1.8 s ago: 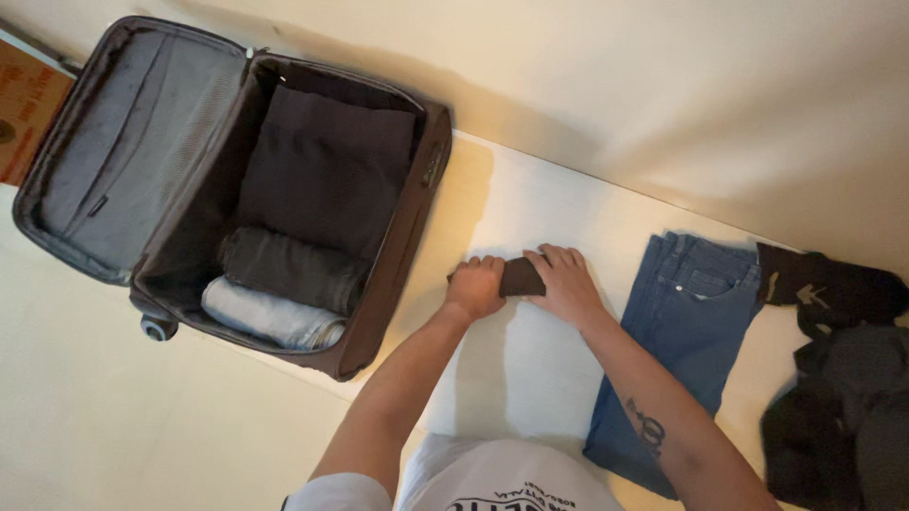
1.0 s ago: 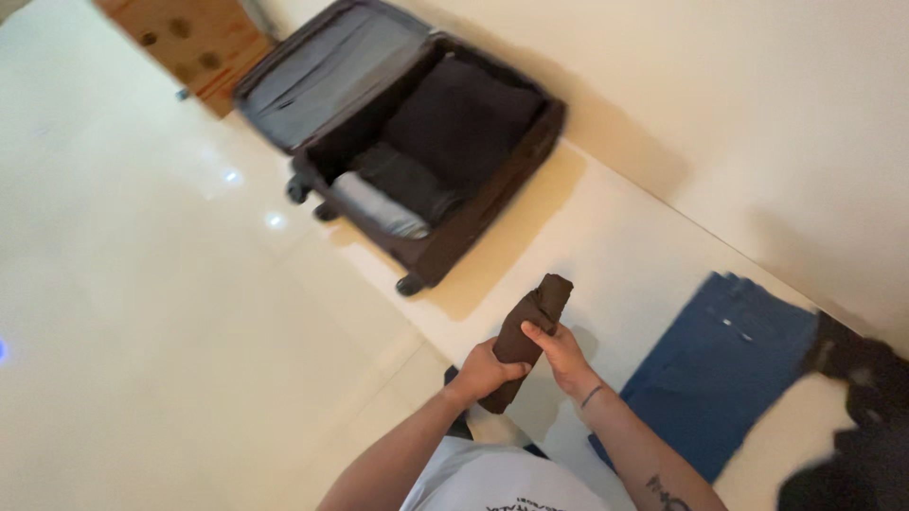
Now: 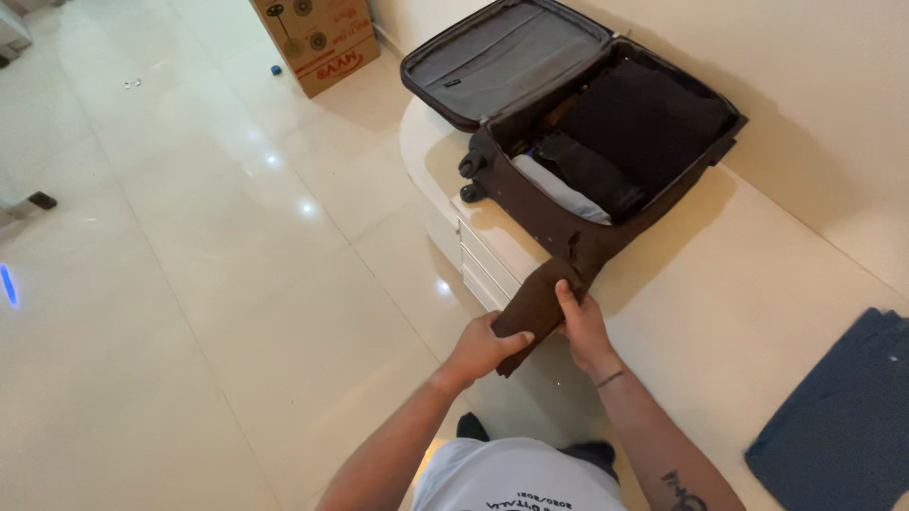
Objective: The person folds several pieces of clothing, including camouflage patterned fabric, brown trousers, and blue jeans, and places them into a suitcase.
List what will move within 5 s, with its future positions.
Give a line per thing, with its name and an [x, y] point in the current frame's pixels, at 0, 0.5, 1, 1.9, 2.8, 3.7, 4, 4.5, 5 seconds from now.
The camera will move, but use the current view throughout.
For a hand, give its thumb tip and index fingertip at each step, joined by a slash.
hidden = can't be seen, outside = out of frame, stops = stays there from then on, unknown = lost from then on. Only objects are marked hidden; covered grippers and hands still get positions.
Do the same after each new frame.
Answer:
rolled brown trousers: [541, 305] [526, 225] [531, 141] [575, 105] [543, 152] [638, 178] [607, 164] [594, 157] [534, 150]
left hand: [528, 339]/[517, 328] [497, 256]/[482, 242] [509, 154]/[491, 140] [537, 117]/[541, 80] [527, 115]/[538, 97] [551, 212]/[577, 187] [552, 211]/[569, 203] [541, 150]/[549, 144] [523, 125]/[545, 94]
right hand: [563, 284]/[550, 282] [537, 202]/[531, 203] [552, 112]/[535, 134] [591, 84]/[587, 106] [544, 131]/[563, 149] [645, 143]/[660, 147] [605, 136]/[614, 126] [599, 131]/[621, 128] [540, 133]/[571, 133]

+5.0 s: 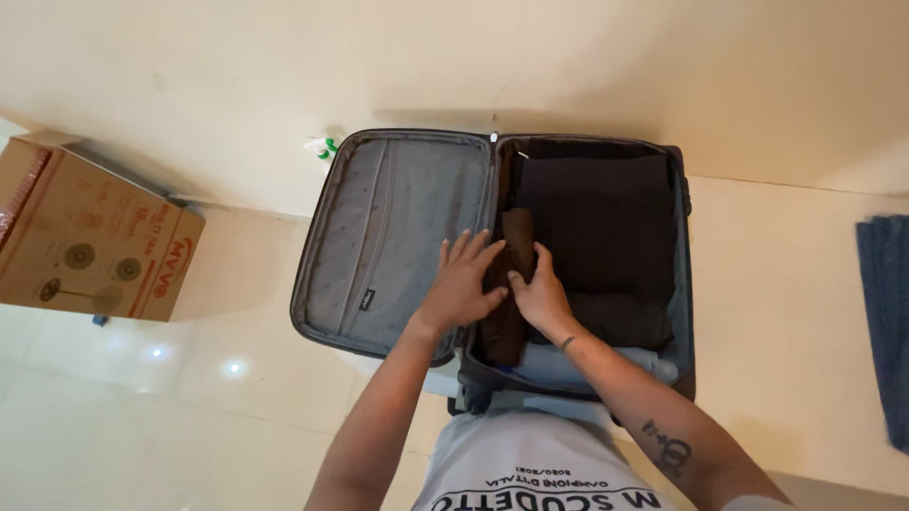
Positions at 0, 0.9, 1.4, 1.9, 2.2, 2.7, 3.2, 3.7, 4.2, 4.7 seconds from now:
rolled brown trousers: [511, 284] [505, 290] [509, 295] [502, 297] stops
blue jeans: [886, 326] [886, 326] [886, 326] [886, 326] [886, 326] [886, 326] [886, 326] [886, 326] [886, 326] outside
left hand: [503, 290]/[500, 240] [497, 274]/[501, 250] [500, 287]/[498, 258] [497, 288]/[497, 263] [494, 281]/[488, 261] [564, 362]/[563, 322] [814, 452]/[819, 398] outside outside outside
right hand: [512, 272]/[536, 244] [501, 332]/[509, 292] [509, 354]/[504, 352] [508, 355]/[501, 355] [498, 351]/[492, 347] [664, 333]/[667, 320] [897, 474]/[901, 458] outside outside outside

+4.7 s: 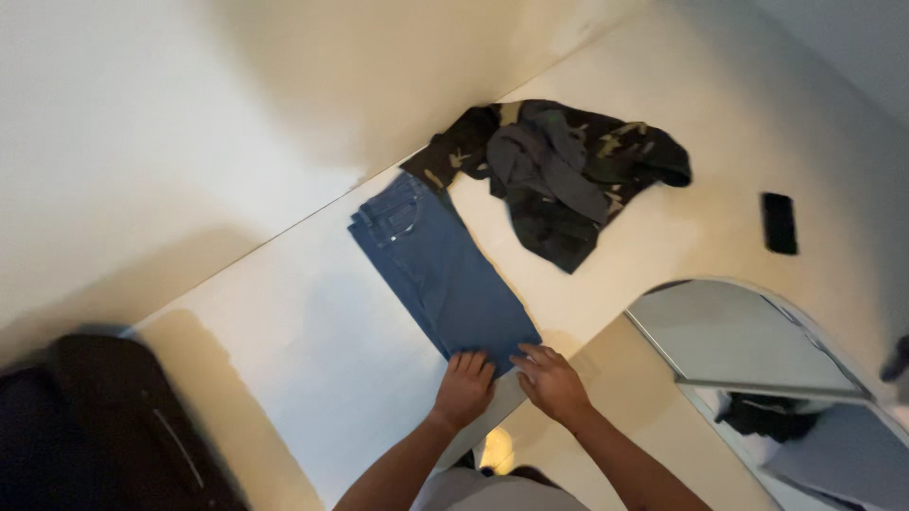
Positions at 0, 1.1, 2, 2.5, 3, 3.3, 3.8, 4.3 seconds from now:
blue jeans: [443, 278] [413, 300] [413, 294] [417, 290] [413, 285] [409, 284] [409, 285] [393, 325]
camouflage jacket with gray hood: [561, 173] [561, 173] [561, 173] [561, 173] [561, 173] [561, 173] [561, 173] [547, 194]
left hand: [491, 386]/[492, 367] [464, 370]/[466, 372] [475, 381]/[463, 371] [473, 371]/[466, 367] [468, 364]/[460, 364] [466, 372]/[459, 358] [455, 360]/[449, 350] [427, 410]/[415, 396]
right hand: [521, 377]/[515, 359] [495, 356]/[491, 349] [496, 354]/[487, 342] [497, 356]/[486, 336] [485, 355]/[476, 341] [476, 345]/[471, 336] [470, 331]/[466, 320] [519, 218]/[537, 174]

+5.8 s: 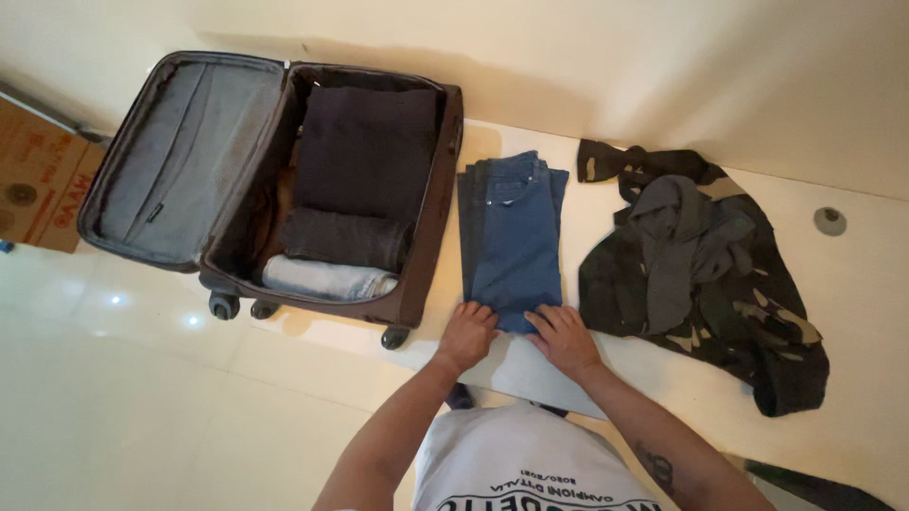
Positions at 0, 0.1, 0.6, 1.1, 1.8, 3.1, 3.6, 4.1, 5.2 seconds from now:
blue jeans: [513, 244] [511, 247] [508, 252] [508, 253] [510, 247] [515, 260] [521, 260] [516, 275] [513, 271]
left hand: [499, 334]/[497, 321] [499, 337]/[496, 325] [502, 338]/[495, 326] [503, 339]/[505, 326] [508, 328]/[504, 319] [548, 357]/[533, 317] [549, 348]/[536, 316] [536, 349]/[532, 325] [518, 336]/[515, 319]
right hand: [529, 338]/[529, 314] [530, 341]/[530, 316] [529, 335]/[530, 320] [525, 327]/[530, 318] [531, 336]/[528, 308] [557, 319]/[543, 300] [561, 319]/[552, 299] [560, 325]/[564, 313] [549, 343]/[545, 312]

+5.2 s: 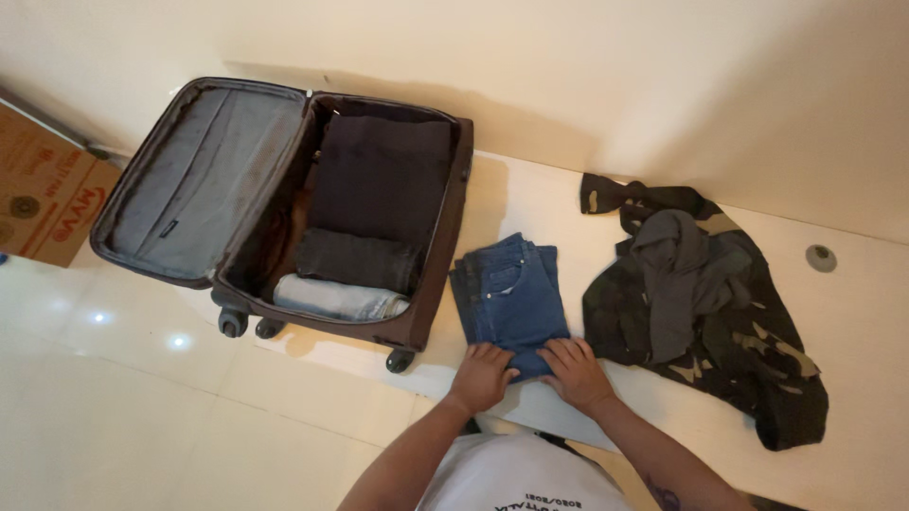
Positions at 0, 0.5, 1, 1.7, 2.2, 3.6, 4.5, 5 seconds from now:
left hand: [515, 373]/[512, 357] [507, 379]/[515, 354] [505, 374]/[513, 349] [510, 357]/[510, 334] [502, 355]/[504, 323] [494, 358]/[495, 329] [496, 350]/[502, 319] [501, 369]/[500, 344]
right hand: [544, 382]/[541, 350] [537, 375]/[537, 347] [536, 376]/[535, 344] [529, 359]/[529, 328] [529, 351]/[528, 323] [543, 358]/[533, 322] [532, 348]/[530, 322] [532, 352]/[532, 328]

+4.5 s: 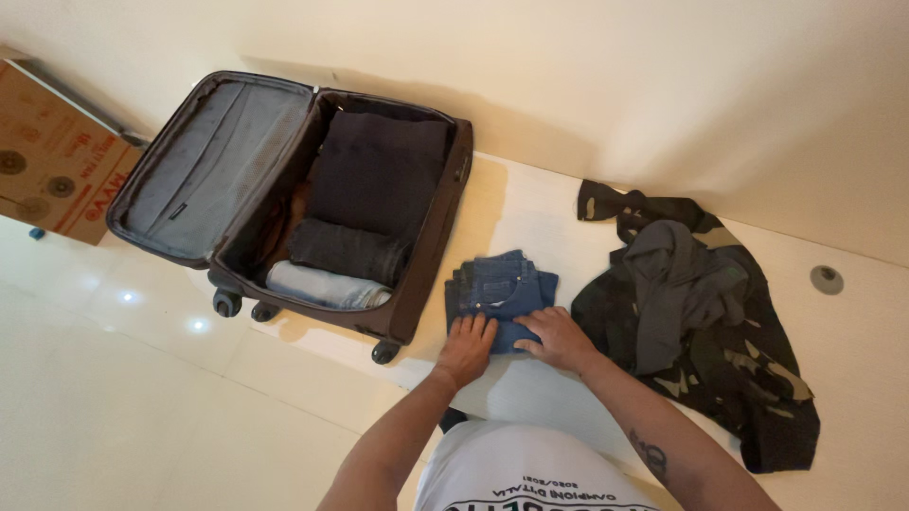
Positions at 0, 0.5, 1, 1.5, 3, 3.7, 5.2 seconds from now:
blue jeans: [500, 305] [502, 314] [500, 319] [499, 321] [504, 333] [499, 335] [493, 334]
left hand: [485, 348]/[493, 317] [488, 366]/[488, 341] [499, 371]/[488, 341] [494, 373]/[490, 332] [485, 379]/[483, 337] [483, 362]/[490, 329] [484, 358]/[486, 318]
right hand: [517, 347]/[518, 321] [516, 351]/[519, 328] [522, 369]/[515, 334] [522, 369]/[514, 330] [533, 362]/[518, 331] [529, 371]/[518, 328] [526, 356]/[513, 318]

